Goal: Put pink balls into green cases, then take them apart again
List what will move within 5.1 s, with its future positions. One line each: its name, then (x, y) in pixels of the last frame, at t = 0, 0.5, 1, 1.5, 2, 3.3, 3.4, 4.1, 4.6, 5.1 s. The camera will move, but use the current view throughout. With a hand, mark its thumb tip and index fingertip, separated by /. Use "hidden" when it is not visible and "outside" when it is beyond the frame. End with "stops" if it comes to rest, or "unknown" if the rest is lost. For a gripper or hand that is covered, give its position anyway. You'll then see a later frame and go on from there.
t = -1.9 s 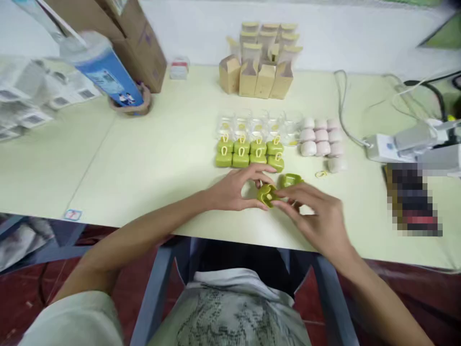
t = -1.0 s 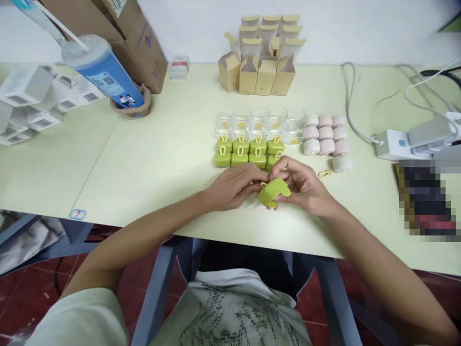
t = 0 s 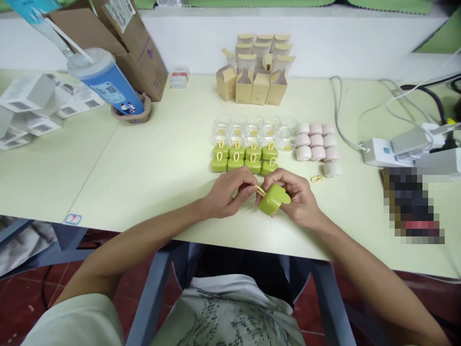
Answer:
green case with yellow loop: (274, 200) (302, 145) (286, 154) stops
green case with yellow loop: (282, 186) (282, 186) (282, 186) (282, 186) (282, 186) (270, 179) (272, 180) (264, 186) (266, 179) (268, 188)
small yellow loop: (316, 179) (316, 179) hidden hidden hidden (271, 166) (277, 171) (272, 175) (269, 178) (269, 190)
left hand: (256, 191)/(255, 191) (214, 140)/(209, 138) (216, 141)/(210, 139) (217, 139)/(211, 140) (215, 137)/(212, 139) (268, 191)/(275, 172) (267, 191)/(277, 171) (263, 184)/(273, 170) (261, 180)/(269, 168) (264, 192)/(276, 181)
right hand: (257, 204)/(266, 192) (305, 152)/(303, 139) (289, 161)/(281, 154) (273, 173)/(278, 168) (275, 168)/(275, 164) (281, 168)/(277, 167) (282, 171)/(277, 169) (266, 192)/(267, 200) (283, 184)/(277, 185) (269, 195)/(274, 171)

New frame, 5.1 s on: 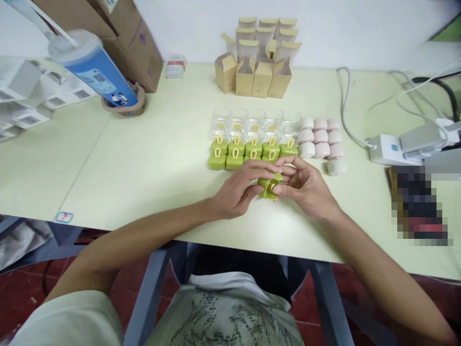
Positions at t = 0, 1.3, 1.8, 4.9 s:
green case with yellow loop: (269, 186) (286, 192) (308, 154) (289, 164)
small yellow loop: (270, 189) (271, 182) hidden (291, 156)
blue drink cup with straw: (97, 71) (97, 71) (97, 71) (224, 333)
left hand: (265, 192)/(279, 180) (269, 181)/(267, 190) (263, 173)/(265, 181) (208, 321)/(210, 272)
right hand: (271, 195)/(275, 168) (280, 196)/(280, 182) (309, 161)/(313, 145) (339, 145)/(331, 168)

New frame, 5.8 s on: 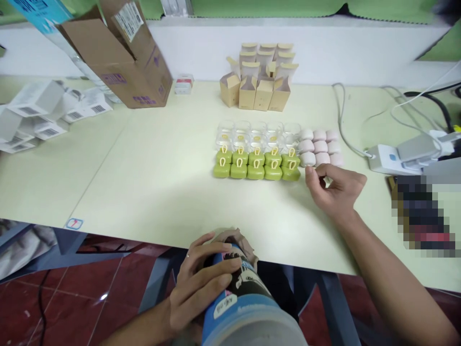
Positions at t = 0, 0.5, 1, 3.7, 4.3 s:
green case with yellow loop: (223, 158) (223, 158) (223, 158) (224, 158) (250, 198)
green case with yellow loop: (222, 169) (222, 169) (222, 169) (223, 170) (256, 217)
blue drink cup with straw: (240, 315) (244, 299) (100, 149) (114, 87) (114, 87)
pale pink ball: hidden hidden hidden (342, 177) (336, 153)
right hand: (308, 168)/(315, 186) (309, 168)/(315, 186) (309, 167)/(315, 186) (339, 172)/(357, 157) (339, 152)/(326, 150)

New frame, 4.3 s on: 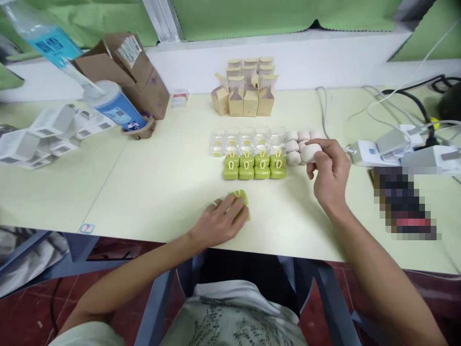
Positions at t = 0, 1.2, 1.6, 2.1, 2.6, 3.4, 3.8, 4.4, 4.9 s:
green case with yellow loop: (241, 198) (247, 176) (247, 187) (248, 189) (248, 188) (248, 186) (252, 190) (252, 189) (251, 185)
green case with yellow loop: (245, 213) (271, 214) stops
pale pink ball: (311, 153) (269, 176) (260, 185) (258, 185) (258, 183) (248, 181) (251, 187) (252, 186) (250, 181)
left hand: (240, 211)/(241, 209) (246, 190)/(250, 162) (251, 199)/(253, 175) (251, 196)/(251, 178) (251, 197)/(250, 178) (254, 197)/(254, 177) (256, 197)/(258, 181) (257, 198)/(260, 178) (252, 194)/(253, 174)
right hand: (313, 152)/(303, 151) (266, 188)/(270, 167) (261, 193)/(258, 178) (259, 189)/(255, 174) (259, 187)/(255, 174) (254, 195)/(256, 178) (262, 192)/(258, 186) (265, 192)/(259, 187) (250, 194)/(251, 173)

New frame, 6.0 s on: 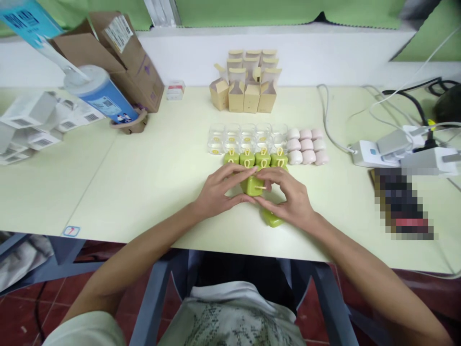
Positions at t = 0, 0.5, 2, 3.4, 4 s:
green case with yellow loop: (254, 185) (203, 157) (215, 156) stops
green case with yellow loop: (272, 216) (272, 216) (272, 216) (272, 213) (258, 195)
left hand: (256, 204)/(261, 170) (205, 163)/(201, 149) (215, 162)/(212, 157) (253, 198)/(258, 192) (255, 204)/(270, 192)
right hand: (254, 195)/(254, 178) (282, 177)/(272, 174) (296, 168)/(285, 167) (262, 225)/(260, 205) (278, 195)/(256, 174)

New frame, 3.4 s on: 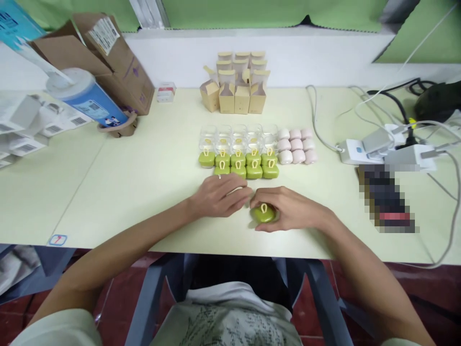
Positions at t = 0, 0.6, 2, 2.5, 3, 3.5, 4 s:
green case with yellow loop: (264, 212) (249, 195) (234, 186) (236, 187) (236, 192) (236, 192) (244, 191)
pale pink ball: (285, 157) (285, 157) (285, 155) (249, 187) (249, 190) (244, 184) (245, 187)
left hand: (245, 199)/(249, 193) (247, 204)/(260, 193) (245, 195)/(245, 172) (248, 201)/(245, 174) (251, 212)/(244, 179) (252, 213)/(236, 178) (251, 199)/(251, 178)
right hand: (254, 225)/(252, 205) (267, 196)/(246, 175) (290, 163)/(290, 145) (257, 193)/(251, 177) (253, 195)/(249, 181) (246, 200)/(244, 176) (253, 194)/(248, 179)

